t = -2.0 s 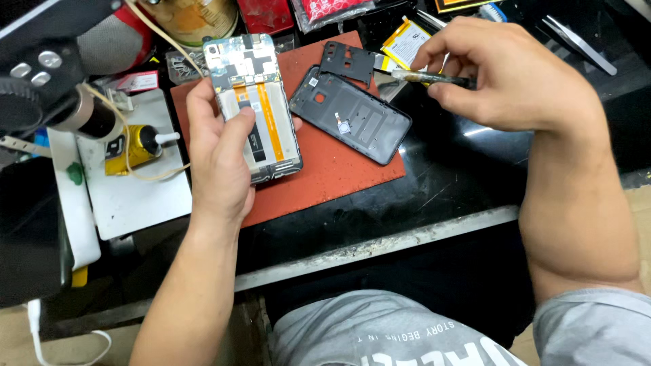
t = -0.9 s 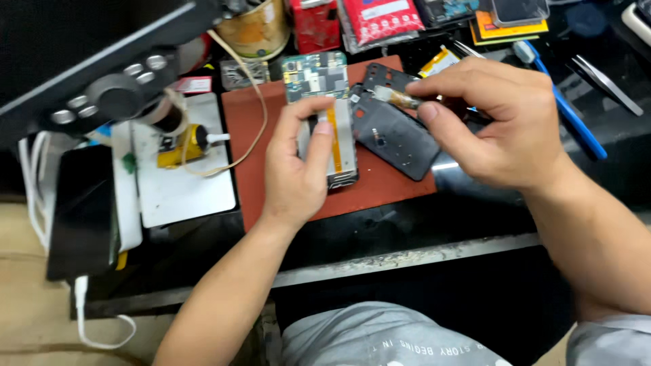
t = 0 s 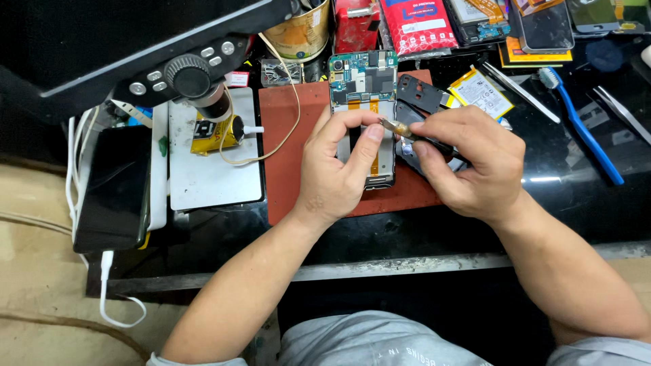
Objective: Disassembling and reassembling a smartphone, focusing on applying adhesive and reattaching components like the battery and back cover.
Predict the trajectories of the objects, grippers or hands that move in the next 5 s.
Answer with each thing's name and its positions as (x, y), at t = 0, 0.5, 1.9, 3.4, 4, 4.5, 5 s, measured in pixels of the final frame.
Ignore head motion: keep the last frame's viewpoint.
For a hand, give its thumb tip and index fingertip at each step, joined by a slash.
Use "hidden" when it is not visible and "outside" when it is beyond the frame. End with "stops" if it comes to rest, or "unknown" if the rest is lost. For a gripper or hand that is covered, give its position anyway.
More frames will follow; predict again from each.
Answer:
opened smartphone with exposed circuit board: (364, 119) (357, 116) (364, 113) (361, 110) (357, 109) (345, 120) (356, 121)
craft knife with taped handle: (422, 139) (427, 138) (410, 119) (406, 117) (394, 106) (416, 129) (411, 143)
left hand: (375, 129)/(379, 122) (367, 124)/(370, 126) (356, 138)/(381, 111) (358, 146)/(390, 115) (353, 148)/(383, 116) (352, 122)/(362, 110) (361, 126)/(368, 125)
right hand: (419, 139)/(419, 127) (427, 140)/(423, 129) (414, 123)/(407, 119) (387, 124)/(386, 75) (399, 109)/(387, 86) (407, 134)/(411, 123) (410, 145)/(402, 141)

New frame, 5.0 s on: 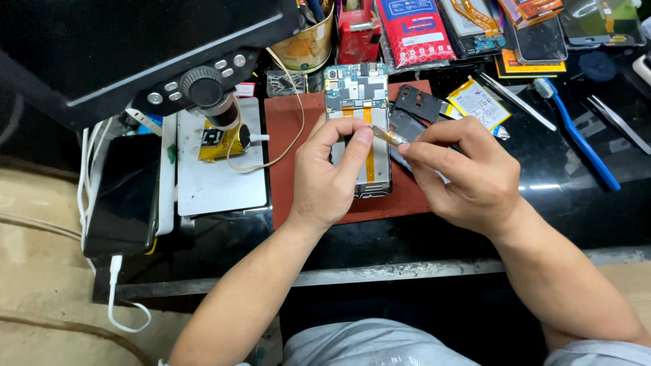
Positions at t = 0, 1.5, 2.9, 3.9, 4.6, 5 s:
opened smartphone with exposed circuit board: (359, 128) (363, 124) (366, 124) (385, 122) (388, 124) (391, 126)
craft knife with taped handle: (412, 148) (419, 150) (459, 119) stops
left hand: (365, 133)/(370, 132) (369, 135)/(377, 124) (371, 140)/(388, 130) (366, 162)/(406, 148) (367, 166)/(409, 152) (368, 169)/(411, 154)
right hand: (411, 150)/(404, 147) (415, 158)/(418, 145) (457, 122)/(461, 111) (463, 119)/(465, 86) (456, 125)/(459, 88) (466, 117)/(461, 92)

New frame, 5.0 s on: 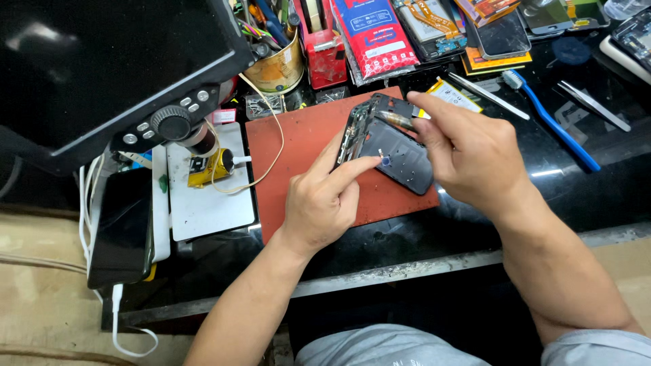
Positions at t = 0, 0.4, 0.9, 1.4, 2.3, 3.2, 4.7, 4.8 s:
opened smartphone with exposed circuit board: (354, 136) (352, 151) (377, 166) (322, 138) (322, 108) (327, 115) stops
craft knife with taped handle: (415, 125) (449, 86) (442, 113) (451, 71) (434, 125) (429, 144) (442, 154) (447, 162)
left hand: (339, 179)/(375, 160) (346, 166)/(366, 155) (370, 185)/(401, 178) (325, 147)/(310, 108) (319, 109)/(288, 74) (326, 116)/(291, 80) (331, 117)/(296, 81) (331, 117)/(296, 82)
right hand: (422, 120)/(413, 97) (449, 115)/(449, 74) (410, 119)/(407, 119) (456, 73)/(428, 83) (429, 127)/(424, 117) (423, 145)/(419, 137) (442, 160)/(433, 150) (446, 172)/(436, 164)

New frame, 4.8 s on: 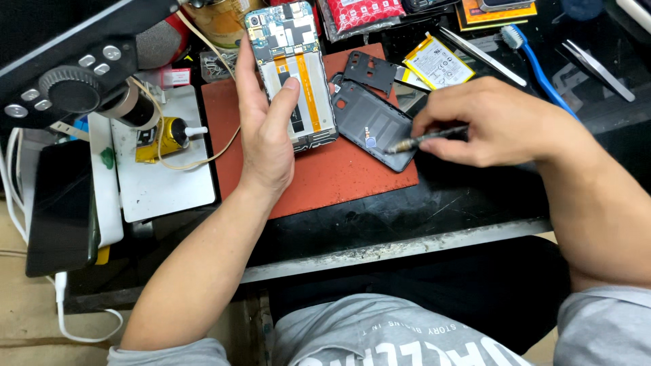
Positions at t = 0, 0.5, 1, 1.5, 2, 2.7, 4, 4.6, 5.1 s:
opened smartphone with exposed circuit board: (291, 76) (289, 76) (289, 78) (289, 82) (339, 123) (341, 123) (362, 178) stops
craft knife with taped handle: (427, 137) (415, 111) (423, 86) (400, 59) (448, 36) (463, 24) (405, 111) stops
small black motherboard cover plate: (369, 71) (369, 71) (369, 71) (363, 66) (385, 63) (409, 62) (370, 85) stops
left hand: (290, 82)/(249, 36) (289, 81)/(248, 36) (289, 82)/(248, 36) (283, 81)/(254, 38) (321, 102)/(326, 72) (326, 105)/(327, 71) (361, 158)/(380, 120) (367, 163)/(383, 129) (364, 161)/(384, 124)
right hand: (425, 149)/(415, 139) (415, 118)/(397, 103) (426, 93)/(415, 81) (379, 76)/(384, 45) (410, 65)/(414, 53) (428, 38)/(427, 38) (378, 124)/(389, 125) (378, 127)/(377, 125) (379, 129)/(378, 122)

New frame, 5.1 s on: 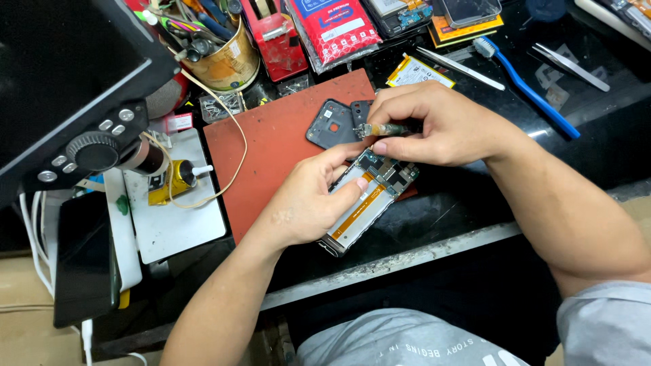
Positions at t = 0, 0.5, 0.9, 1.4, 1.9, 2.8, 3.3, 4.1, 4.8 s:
opened smartphone with exposed circuit board: (367, 199) (367, 199) (368, 199) (368, 199) (365, 195) (367, 197) (363, 196) (356, 169) (353, 182)
craft knife with taped handle: (395, 129) (399, 133) (395, 126) (397, 122) (388, 130) (393, 125) (376, 138) (404, 102) (405, 118)
left hand: (364, 181)/(378, 145) (366, 183)/(369, 147) (370, 182)/(381, 143) (369, 186)/(381, 144) (364, 177)/(376, 138) (368, 181)/(380, 139) (367, 178)/(375, 145) (344, 152)/(346, 125) (332, 153)/(354, 153)
right hand: (373, 150)/(372, 144) (376, 155)/(379, 151) (371, 145)/(369, 142) (374, 150)/(374, 142) (363, 151)/(362, 138) (369, 144)/(365, 136) (363, 150)/(348, 134) (380, 122)/(379, 105) (373, 136)/(373, 118)

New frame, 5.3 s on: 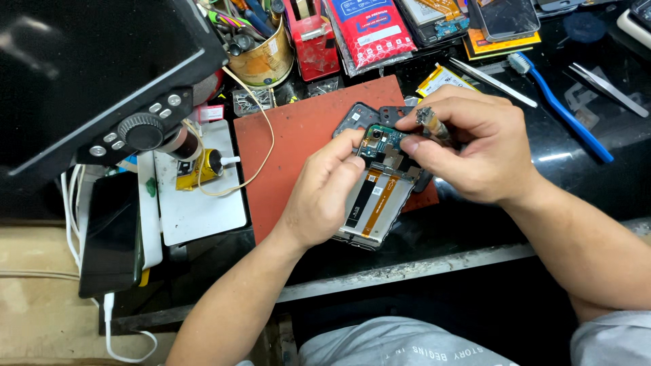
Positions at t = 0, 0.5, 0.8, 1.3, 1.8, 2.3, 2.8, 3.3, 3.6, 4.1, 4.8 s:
opened smartphone with exposed circuit board: (379, 186) (379, 184) (351, 150) (343, 144) (336, 164) (326, 140) (316, 125) (316, 125) (314, 120) (320, 120) (346, 111)
craft knife with taped handle: (436, 127) (436, 135) (441, 71) (420, 97) (424, 81) (464, 45) (429, 113) (447, 73) (475, 74) (483, 62) hidden
small black motherboard cover plate: (392, 115) (392, 115) (392, 115) (392, 115) (392, 115) (392, 115) (410, 126) (402, 105) (398, 99) stops
white phone battery with yellow edges: (446, 82) (446, 82) (446, 82) (446, 82) (446, 82) (446, 82) (446, 82) (446, 82) (466, 100) (459, 86) (298, 181)
left hand: (359, 157)/(387, 152) (361, 152)/(377, 164) (328, 125)/(347, 111) (336, 128)/(338, 104) (324, 141)/(347, 108) (312, 125)/(313, 114) (303, 111)/(295, 84) (301, 112)/(289, 96) (300, 110)/(287, 94) (309, 117)/(288, 85) (346, 144)/(334, 92)
right hand: (403, 140)/(403, 126) (402, 148)/(401, 128) (439, 85)/(418, 62) (414, 106)/(424, 82) (428, 91)/(417, 68) (469, 57)/(461, 40) (410, 143)/(404, 111) (422, 100)/(428, 69) (447, 111)/(477, 86) (452, 95)/(483, 64) (357, 153)/(367, 113)

